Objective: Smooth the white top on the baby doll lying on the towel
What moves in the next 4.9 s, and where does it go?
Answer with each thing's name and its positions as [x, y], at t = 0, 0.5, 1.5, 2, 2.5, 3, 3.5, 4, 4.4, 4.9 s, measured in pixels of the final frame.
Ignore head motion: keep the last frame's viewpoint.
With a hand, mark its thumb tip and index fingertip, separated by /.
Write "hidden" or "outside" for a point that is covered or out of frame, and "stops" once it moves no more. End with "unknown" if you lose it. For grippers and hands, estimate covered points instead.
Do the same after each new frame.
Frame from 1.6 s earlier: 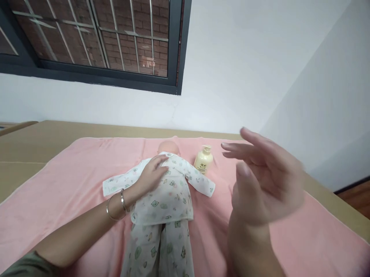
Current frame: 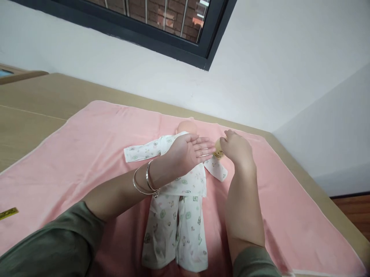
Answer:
left hand: [200, 137]/[209, 137] [204, 145]/[210, 146] [212, 175]/[224, 156] [217, 171]/[222, 148] [195, 142]/[208, 129] [231, 210]/[236, 164] [196, 155]/[202, 130] [178, 132]/[179, 126] [177, 134]/[183, 137] [176, 136]/[182, 137]
right hand: [226, 138]/[223, 135] [220, 134]/[217, 131] [203, 164]/[230, 128] [208, 173]/[216, 128] [181, 200]/[202, 153] [246, 153]/[240, 119] [189, 208]/[201, 153] [179, 149]/[171, 140] [181, 150]/[180, 138] [179, 152]/[176, 141]

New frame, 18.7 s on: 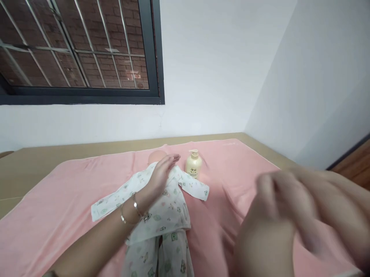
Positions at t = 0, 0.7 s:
left hand: [172, 157]/[178, 154] [171, 144]/[184, 146]
right hand: [264, 203]/[237, 189] [191, 160]/[190, 148]

